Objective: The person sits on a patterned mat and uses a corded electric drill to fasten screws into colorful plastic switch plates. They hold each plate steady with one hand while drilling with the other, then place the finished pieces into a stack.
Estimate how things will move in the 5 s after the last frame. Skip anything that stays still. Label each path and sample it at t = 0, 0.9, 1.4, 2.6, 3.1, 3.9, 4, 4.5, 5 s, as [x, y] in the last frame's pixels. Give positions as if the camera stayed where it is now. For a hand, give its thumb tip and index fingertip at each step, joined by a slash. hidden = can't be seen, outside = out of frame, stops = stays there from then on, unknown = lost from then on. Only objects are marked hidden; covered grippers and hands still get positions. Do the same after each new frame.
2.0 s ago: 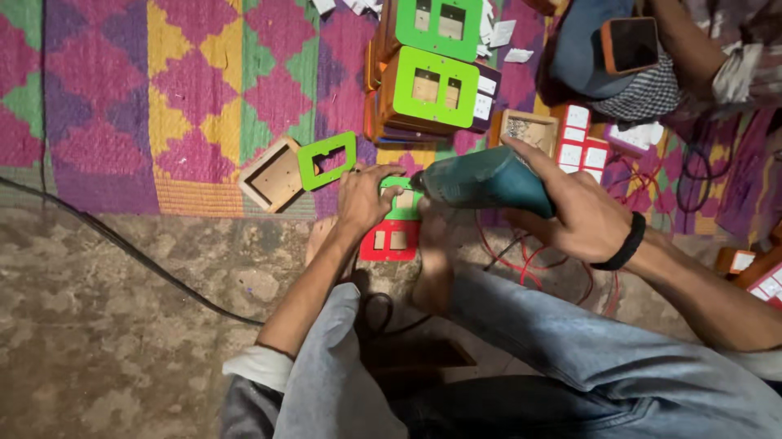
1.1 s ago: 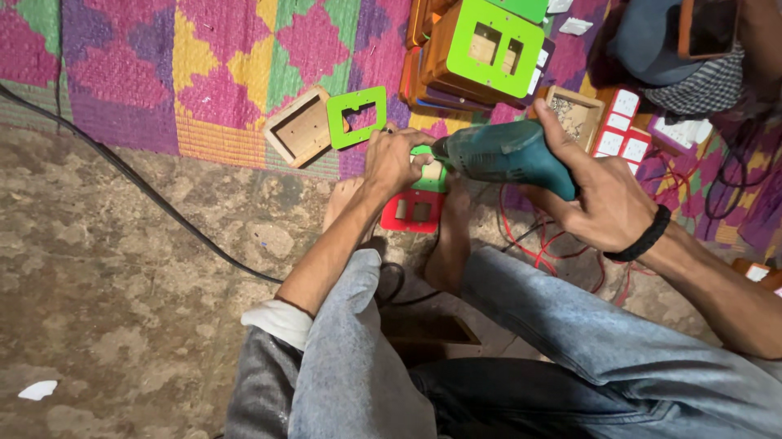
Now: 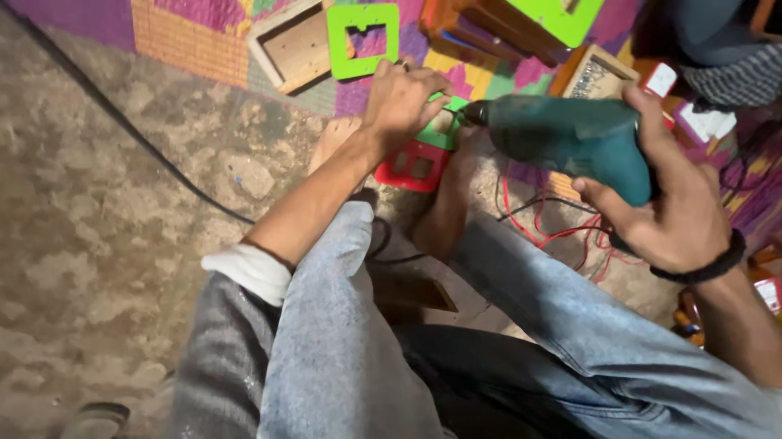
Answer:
teal corded electric drill: [565, 137] [511, 165] [507, 165] [493, 174] [490, 174] [487, 173] [487, 175] [494, 170] [478, 230]
wooden box with green switch plate: [444, 122] [439, 109] [442, 105] [434, 108] stops
wooden box with red switch plate: [413, 166] [413, 166] [413, 166] [413, 166] [403, 173] [396, 175] [394, 177] [397, 176] [407, 168]
left hand: [446, 98]/[447, 89] [415, 134]/[428, 118] [419, 132]/[427, 121] [407, 109]/[405, 104] [407, 143]/[414, 119] [386, 153]/[387, 142] [383, 147]/[382, 139] [384, 155]/[377, 143] [409, 130]/[404, 120]
right hand: [582, 186]/[633, 85] [541, 208]/[561, 128] [540, 206]/[552, 131] [529, 213]/[538, 140] [529, 214]/[532, 139] [529, 212]/[528, 144] [529, 213]/[526, 143] [533, 212]/[535, 141] [549, 268]/[502, 260]

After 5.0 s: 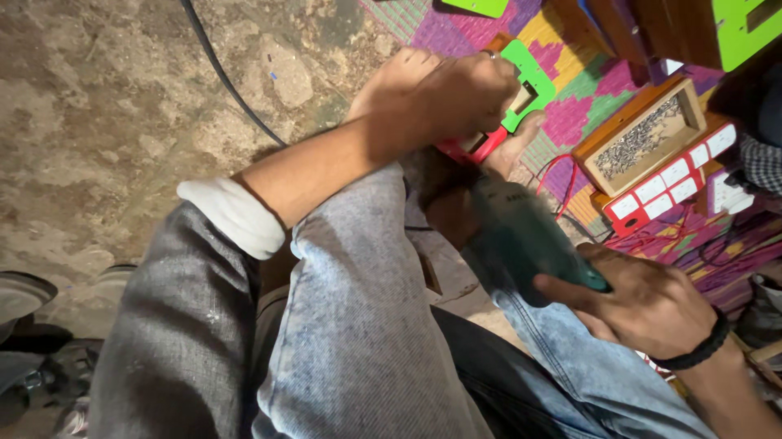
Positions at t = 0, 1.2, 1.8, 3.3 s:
teal corded electric drill: [525, 238] [514, 238] [514, 233] [630, 195]
wooden box with red switch plate: [474, 141] [471, 138] [468, 135] [499, 143]
left hand: [502, 103]/[500, 88] [521, 93]/[492, 81] [504, 75]/[501, 82] [505, 132]/[484, 135]
right hand: [580, 301]/[545, 280] [568, 285]/[510, 275] [560, 290]/[522, 265] [619, 239]/[664, 169]

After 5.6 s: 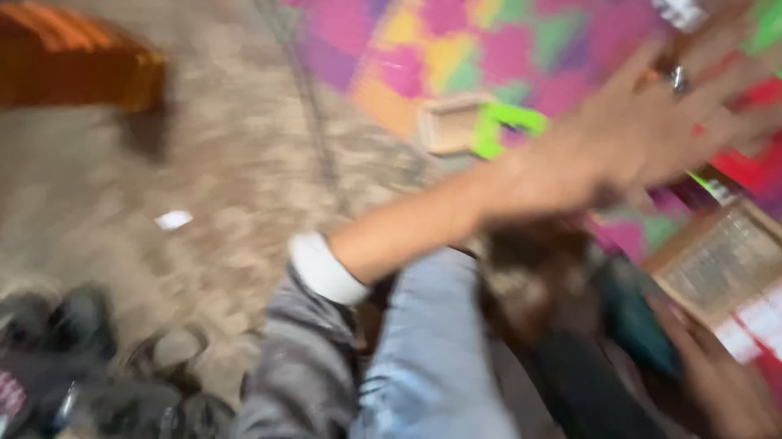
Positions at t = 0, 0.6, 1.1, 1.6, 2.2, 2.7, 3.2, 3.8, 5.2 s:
teal corded electric drill: [635, 315] hidden hidden hidden [643, 285] [640, 276] [658, 283] [677, 245] [665, 220]
wooden box with green switch plate: hidden outside outside [493, 211] [541, 209] [512, 232] [519, 238] stops
wooden box with yellow switch plate: hidden outside outside [523, 230] [553, 172] [549, 185] [550, 192] [563, 199] [565, 198]
left hand: [647, 172]/[779, 107] outside outside [500, 215]/[504, 200] [558, 206]/[574, 188] [510, 233]/[544, 221] [519, 227]/[553, 206] [567, 193]/[585, 170] [564, 188]/[575, 171]

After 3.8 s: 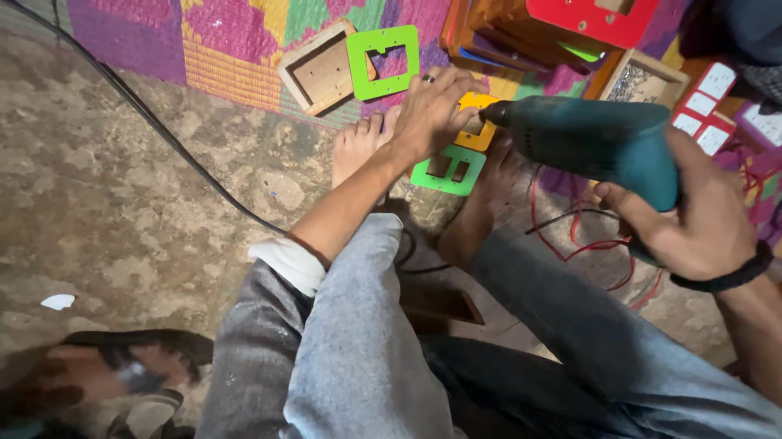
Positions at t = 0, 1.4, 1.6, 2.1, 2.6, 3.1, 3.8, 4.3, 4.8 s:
teal corded electric drill: [593, 140] [575, 119] [580, 120] [571, 173] [538, 187] [532, 189] [521, 190] [550, 178] [549, 186]
left hand: [473, 114]/[482, 84] [468, 110]/[472, 88] [467, 106]/[473, 89] [460, 106]/[458, 98] [469, 105]/[459, 96] [466, 104]/[455, 91] [465, 107]/[455, 92] [446, 137]/[460, 124] [450, 132]/[446, 131]
right hand: [611, 189]/[631, 137] [585, 164]/[632, 107] [592, 165]/[631, 117] [580, 219]/[610, 169] [556, 234]/[575, 172] [553, 237]/[568, 172] [545, 234]/[561, 171] [569, 228]/[581, 163] [576, 234]/[585, 168]

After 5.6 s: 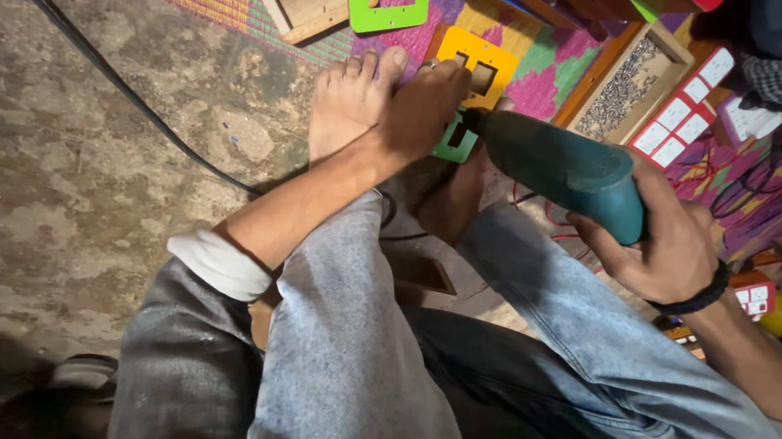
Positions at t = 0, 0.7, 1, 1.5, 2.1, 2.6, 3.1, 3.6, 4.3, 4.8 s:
teal corded electric drill: [565, 167] [556, 166] [559, 166] [551, 161] [582, 173] [534, 217] [525, 213] [512, 220] [592, 203] [618, 111]
wooden box with green switch plate: [451, 134] [449, 135] [451, 137] [450, 135] [448, 135] [453, 136] [442, 135] [441, 135] [509, 137] [509, 137]
left hand: [445, 107]/[459, 92] [445, 104]/[460, 86] [447, 106]/[461, 87] [452, 100]/[464, 84] [446, 112]/[454, 106] [390, 98]/[387, 52] [419, 108]/[402, 90] [418, 122]/[417, 123] [455, 153]/[460, 143] [564, 147]/[563, 144]
right hand: [581, 224]/[610, 150] [575, 221]/[598, 146] [577, 220]/[603, 144] [569, 215]/[604, 143] [592, 226]/[628, 168] [575, 263]/[574, 198] [564, 263]/[560, 197] [555, 278]/[544, 203] [599, 266]/[625, 163] [610, 168]/[621, 120]

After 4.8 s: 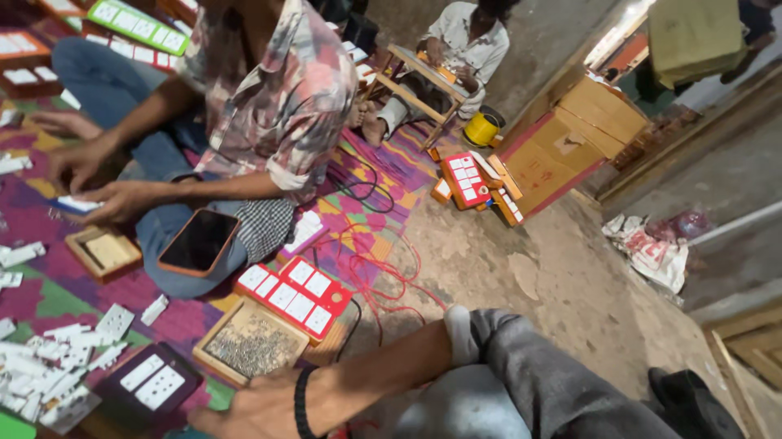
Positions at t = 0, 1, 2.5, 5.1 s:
teal corded electric drill: [189, 433] outside outside outside
wooden box with green switch plate: outside outside [58, 434] hidden
left hand: [260, 393]/[264, 384] [204, 401]/[215, 383] outside unknown
right hand: [238, 433]/[208, 415] outside/[256, 437] outside/[248, 432] outside/[222, 426]

